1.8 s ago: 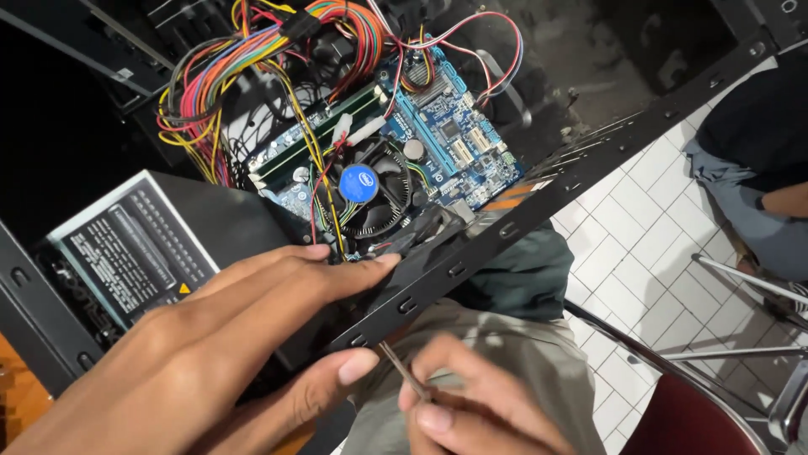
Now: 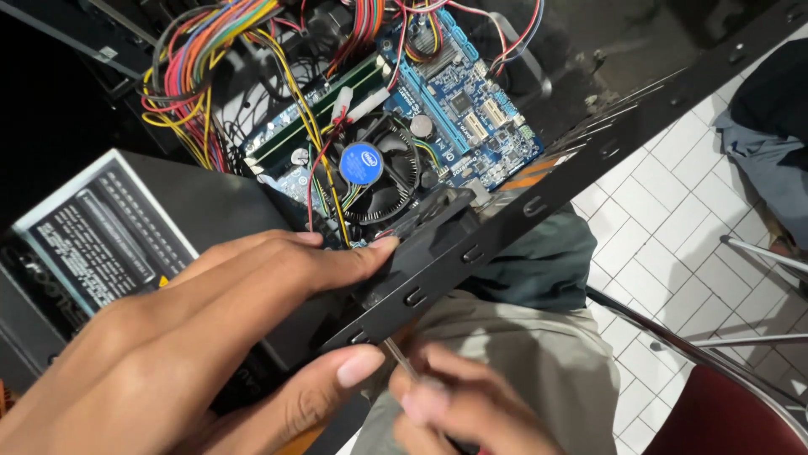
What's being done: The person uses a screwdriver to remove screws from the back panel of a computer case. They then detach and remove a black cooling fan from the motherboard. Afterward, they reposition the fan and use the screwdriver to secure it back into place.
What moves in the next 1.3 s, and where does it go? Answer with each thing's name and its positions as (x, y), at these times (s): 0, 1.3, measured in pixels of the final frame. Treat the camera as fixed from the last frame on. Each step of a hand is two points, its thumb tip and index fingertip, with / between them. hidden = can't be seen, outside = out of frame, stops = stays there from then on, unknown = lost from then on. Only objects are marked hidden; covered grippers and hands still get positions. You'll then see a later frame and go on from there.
left hand: (345, 378)/(344, 270) (360, 367)/(342, 274)

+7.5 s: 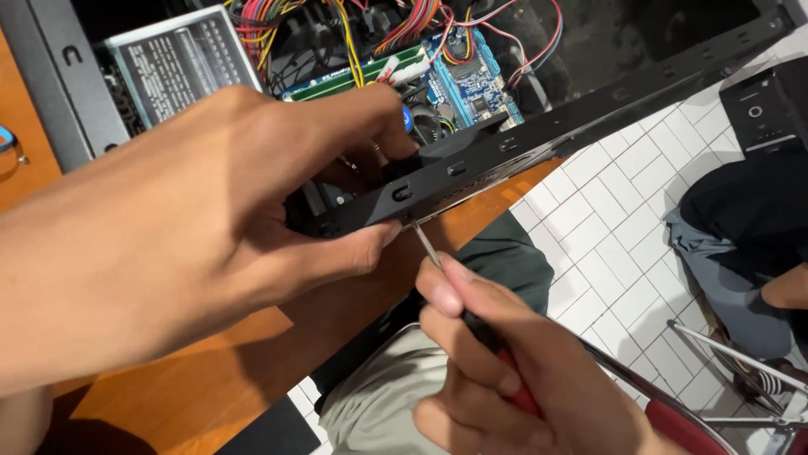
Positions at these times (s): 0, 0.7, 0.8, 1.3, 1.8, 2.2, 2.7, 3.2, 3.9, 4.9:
red and black screwdriver: (477, 326) (486, 318) (484, 320) (477, 330) (490, 313) (462, 276) (463, 275) (499, 333) (483, 329) (510, 334)
black cooling fan: (423, 154) (429, 154) (428, 156) (430, 153) (441, 149) (442, 149) (456, 151) (458, 150) (453, 159) (438, 169)
left hand: outside/(315, 451) (356, 270)/(352, 247) (388, 279)/(385, 250) (395, 221)/(391, 176) (416, 224)/(384, 199) (415, 230)/(386, 195) (409, 220)/(389, 203) (414, 226)/(392, 192) (416, 227)/(400, 197) (418, 225)/(407, 192)
right hand: (446, 263)/(451, 315) (448, 289)/(431, 320) (447, 292)/(430, 321) (435, 268)/(465, 318) (454, 238)/(449, 283) (430, 242)/(406, 296) (442, 247)/(398, 291) (452, 255)/(451, 304) (452, 241)/(435, 296) (469, 270)/(451, 295)

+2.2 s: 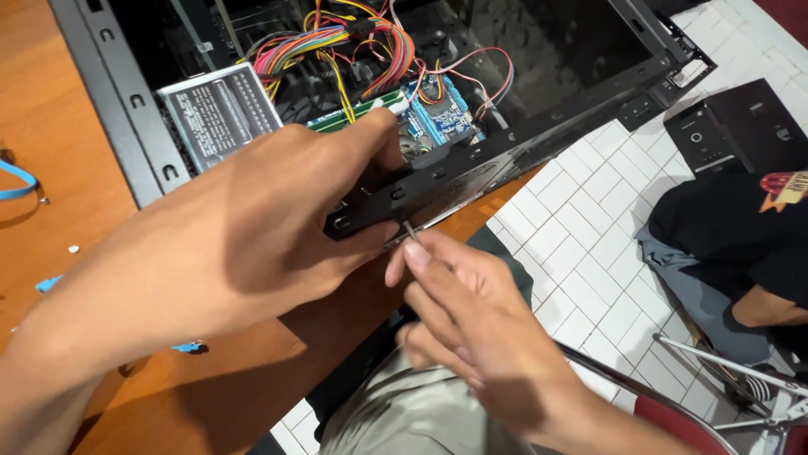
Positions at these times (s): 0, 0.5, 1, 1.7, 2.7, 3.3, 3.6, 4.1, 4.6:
red and black screwdriver: (436, 268) (436, 266) (468, 308) (456, 309) (477, 308) (450, 275) (452, 251) (471, 267) (465, 305)
black cooling fan: (410, 164) (421, 165) (423, 165) (419, 171) (409, 181) (408, 183) stops
left hand: (394, 231)/(368, 203) (388, 223)/(371, 209) (393, 229)/(373, 201) (394, 228)/(380, 204) (396, 227)/(385, 200) (394, 235)/(392, 208) (385, 258)/(399, 200) (398, 274)/(372, 200) (399, 286)/(369, 207)
right hand: (407, 242)/(391, 289) (417, 243)/(383, 285) (425, 247)/(427, 289) (424, 237)/(414, 285) (440, 259)/(426, 280) (429, 250)/(425, 257) (417, 226)/(413, 259) (430, 232)/(432, 260) (433, 285)/(409, 311)

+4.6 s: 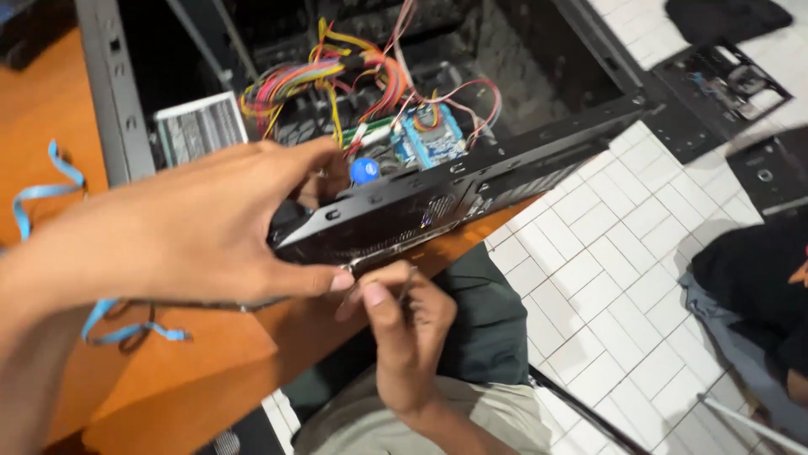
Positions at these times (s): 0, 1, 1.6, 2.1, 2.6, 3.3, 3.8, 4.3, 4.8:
red and black screwdriver: (407, 307) (544, 245) outside outside hidden hidden (602, 87) (524, 65) outside
black cooling fan: (360, 192) (385, 161) (347, 58) (317, 5) (319, 43) (310, 46) (324, 72) (327, 50) outside
small black screw: hidden hidden hidden hidden hidden hidden hidden (456, 55) outside
left hand: (345, 282)/(329, 208) (416, 190)/(336, 194) (321, 46)/(301, 105) outside/(292, 52) (300, 70)/(296, 41) (280, 76)/(282, 81) (298, 113)/(289, 54) (388, 116)/(338, 58) (393, 34)/(384, 40)
right hand: (374, 284)/(355, 307) (518, 265)/(505, 265) (430, 0)/(434, 45) outside/(411, 25) outside/(441, 15) (606, 104)/(601, 121) (515, 81)/(486, 99) (460, 54)/(440, 93) outside/(497, 40)

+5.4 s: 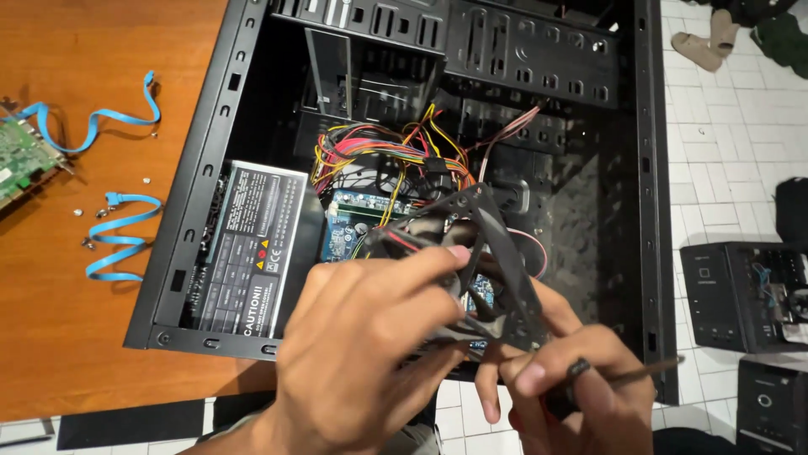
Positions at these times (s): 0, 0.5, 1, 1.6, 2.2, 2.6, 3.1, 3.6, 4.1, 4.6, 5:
red and black screwdriver: (606, 384) (611, 358) (493, 359) (476, 428) outside outside (475, 434) (463, 418) (452, 434) (460, 446) outside
black cooling fan: (457, 269) (439, 288) (386, 294) (392, 311) (364, 321) stops
small black screw: (578, 367) (559, 316) (542, 386) (472, 417) (416, 442) (512, 439) (460, 419) (386, 390) (381, 398) (397, 400) (407, 386)
left hand: (457, 329)/(457, 298) (402, 285)/(445, 219) (374, 295)/(412, 297) (343, 340)/(404, 308) (325, 419)/(418, 363) (379, 447)/(400, 325) outside/(334, 417) (357, 400)/(304, 358) (357, 402)/(298, 353) (349, 420)/(324, 392) outside/(349, 395)
right hand: (586, 381)/(534, 391) (566, 325)/(514, 322) (538, 392)/(513, 401) outside (416, 451)/(399, 445) (515, 454)/(485, 435) (415, 388)/(393, 388) (449, 414)/(412, 412) (426, 426)/(400, 378) (423, 432)/(410, 414) (431, 442)/(422, 441)

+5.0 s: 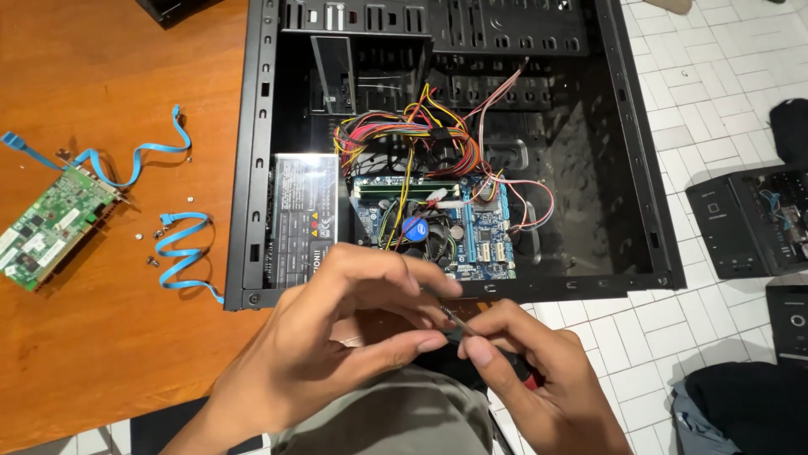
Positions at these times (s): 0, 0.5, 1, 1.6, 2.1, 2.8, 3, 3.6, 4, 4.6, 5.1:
red and black screwdriver: (502, 355) (556, 376) hidden hidden hidden outside outside outside outside outside outside
black cooling fan: (399, 274) (399, 274) (399, 274) (404, 259) (439, 267) (403, 306) (400, 309) (410, 324) (420, 328) stops
small black screw: (446, 312) (517, 337) hidden hidden hidden (394, 391) (384, 401) (398, 394) (404, 394) (400, 401) (402, 394)
left hand: (426, 350)/(406, 288) (377, 201)/(397, 204) (401, 161)/(449, 173) (398, 266)/(402, 260) (462, 259)/(442, 267) (430, 327)/(432, 298) (433, 305)/(413, 295) (443, 305)/(394, 301) (450, 310)/(391, 308) (454, 308)/(402, 311) (454, 303)/(396, 306)
right hand: (473, 348)/(466, 355) (547, 363)/(527, 383) (579, 357)/(561, 336) (566, 337)/(550, 338) (522, 401)/(504, 428) (409, 454)/(399, 446) outside outside/(404, 452) outside/(410, 450) outside outside/(408, 448)

